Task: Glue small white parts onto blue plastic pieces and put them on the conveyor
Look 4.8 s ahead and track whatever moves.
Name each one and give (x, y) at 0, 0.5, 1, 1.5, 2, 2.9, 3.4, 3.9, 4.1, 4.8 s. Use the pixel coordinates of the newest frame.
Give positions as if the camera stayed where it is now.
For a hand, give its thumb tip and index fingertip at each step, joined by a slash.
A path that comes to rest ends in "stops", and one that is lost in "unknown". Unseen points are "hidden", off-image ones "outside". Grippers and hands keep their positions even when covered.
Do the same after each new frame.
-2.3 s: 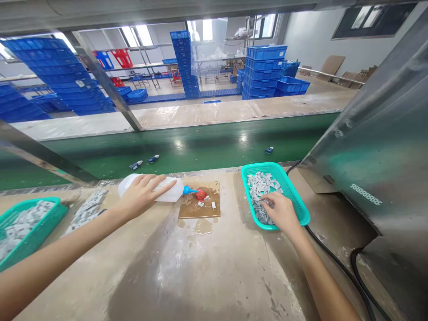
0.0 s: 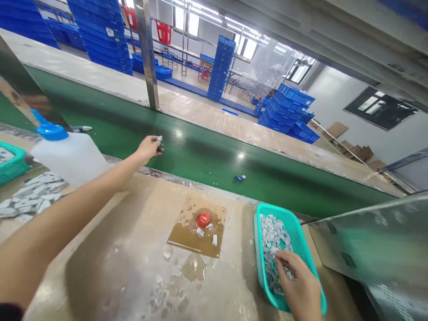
blue plastic piece with white tip: (159, 144) (162, 195) (157, 200) (164, 213) (153, 223) (185, 241) (127, 182) (90, 145) stops
blue plastic piece with white tip: (240, 178) (240, 178) (240, 178) (240, 178) (240, 178) (240, 178) (240, 178) (160, 159) (178, 215) (181, 222)
small white plastic part: hidden (208, 220) (207, 217) (208, 212) (197, 213) hidden hidden hidden hidden hidden
small white plastic part: hidden hidden hidden hidden hidden hidden hidden (285, 245) (249, 250) (200, 237)
left hand: (162, 143)/(163, 145) (184, 196)/(190, 189) (185, 199)/(190, 191) (192, 211)/(196, 205) (194, 216)/(195, 211) (198, 205)/(202, 201) (196, 166)/(198, 154) (170, 163)/(174, 166) (182, 213)/(183, 207) (198, 232)/(195, 225)
right hand: (276, 257)/(271, 257) (214, 223)/(207, 225) (213, 221)/(205, 221) (213, 217)/(207, 217) (201, 221)/(194, 215) (206, 234)/(202, 212) (284, 254)/(277, 242) (286, 250)/(279, 245) (248, 250)/(244, 251) (207, 238)/(199, 239)

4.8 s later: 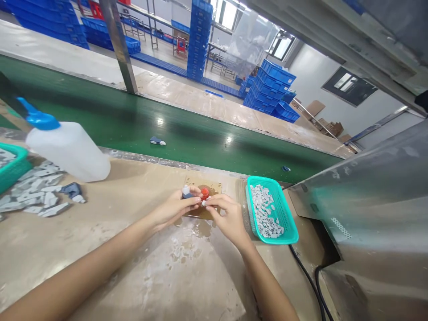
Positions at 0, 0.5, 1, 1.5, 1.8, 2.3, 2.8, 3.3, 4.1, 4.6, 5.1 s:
blue plastic piece with white tip: (187, 193) (191, 186) (196, 189) (200, 192) (197, 190) (174, 165) (148, 143) stops
blue plastic piece with white tip: (286, 169) (286, 169) (286, 169) (286, 169) (286, 169) (286, 169) (286, 169) (268, 163) (162, 207) (135, 186) (158, 185)
small white plastic part: (204, 203) (206, 191) (208, 189) (198, 197) (198, 196) hidden hidden hidden hidden hidden hidden
small white plastic part: hidden hidden hidden hidden hidden hidden hidden (278, 212) (204, 209) (206, 192) (207, 189)
left hand: (202, 200)/(199, 195) (195, 191)/(197, 187) (196, 194)/(196, 186) (198, 199)/(199, 189) (199, 197)/(200, 188) (186, 172)/(188, 163) unknown
right hand: (210, 203)/(203, 205) (211, 194)/(204, 196) (212, 193)/(206, 194) (202, 201)/(197, 198) (201, 205)/(193, 198) (254, 206)/(248, 196) (269, 217)/(264, 215) (280, 214)/(277, 217) (213, 210)/(202, 210) (210, 194)/(204, 197) (212, 192)/(206, 195)

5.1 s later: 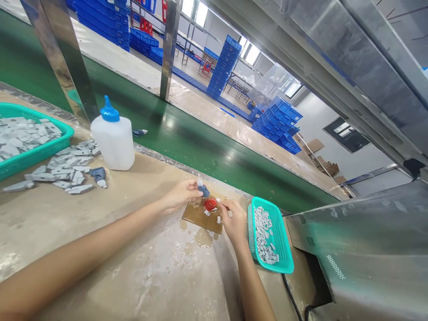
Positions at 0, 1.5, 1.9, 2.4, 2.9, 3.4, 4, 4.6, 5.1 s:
blue plastic piece with white tip: (203, 188) (203, 153) (191, 153) (160, 154) stops
left hand: (208, 195)/(207, 186) (207, 161)/(207, 158) (215, 151)/(209, 145) (221, 162)/(255, 163) (211, 159)/(262, 165) (223, 187)/(276, 193) (244, 251)/(239, 245) (241, 275)/(237, 283) (230, 295)/(218, 289)
right hand: (222, 203)/(216, 205) (250, 231)/(244, 222) (255, 232)/(248, 224) (246, 241)/(244, 238) (225, 251)/(210, 237) (229, 296)/(215, 291) (248, 267)/(245, 274) (244, 280)/(258, 295) (239, 288)/(247, 316)

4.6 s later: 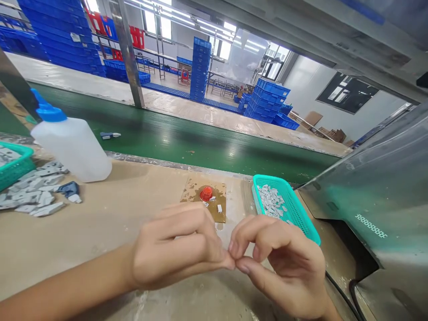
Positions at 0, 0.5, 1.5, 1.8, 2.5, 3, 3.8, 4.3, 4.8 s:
left hand: (230, 256)/(226, 267) (227, 289)/(205, 283) (225, 255)/(202, 264) (213, 266)/(219, 274) (218, 246)/(201, 260) (216, 255)/(213, 263) (219, 286)/(208, 269) (218, 291)/(204, 269) (217, 284)/(200, 266)
right hand: (238, 262)/(256, 278) (235, 275)/(244, 314) (235, 270)/(233, 294) (235, 247)/(222, 252) (234, 239)/(222, 242) (232, 234)/(232, 251) (235, 252)/(239, 260) (237, 257)/(241, 263) (232, 267)/(239, 261)

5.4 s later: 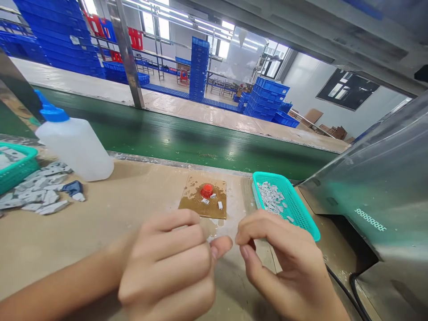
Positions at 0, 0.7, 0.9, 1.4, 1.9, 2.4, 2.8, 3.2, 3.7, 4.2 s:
left hand: (228, 277)/(210, 270) (218, 263)/(200, 270) (214, 259)/(197, 271) (212, 255)/(191, 264) (214, 288)/(193, 272) (216, 246)/(195, 261) (219, 236)/(190, 253) (213, 247)/(195, 259) (212, 260)/(189, 277) (209, 269)/(187, 271)
right hand: (245, 241)/(239, 256) (237, 240)/(227, 260) (232, 245)/(226, 264) (235, 251)/(232, 268) (238, 243)/(257, 262) (234, 253)/(222, 268) (229, 250)/(227, 274) (232, 248)/(227, 264) (233, 263)/(236, 270) (232, 244)/(237, 256)

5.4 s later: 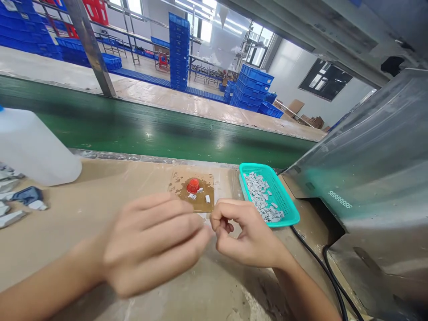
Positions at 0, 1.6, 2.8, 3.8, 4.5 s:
left hand: (194, 231)/(204, 239) (223, 277)/(196, 273) (207, 256)/(211, 265) (200, 258)/(204, 271) (205, 285)/outside
right hand: (223, 234)/(225, 240) (220, 264)/(225, 308) (230, 258)/(246, 295) (227, 264)/(253, 284) (226, 260)/(255, 284)

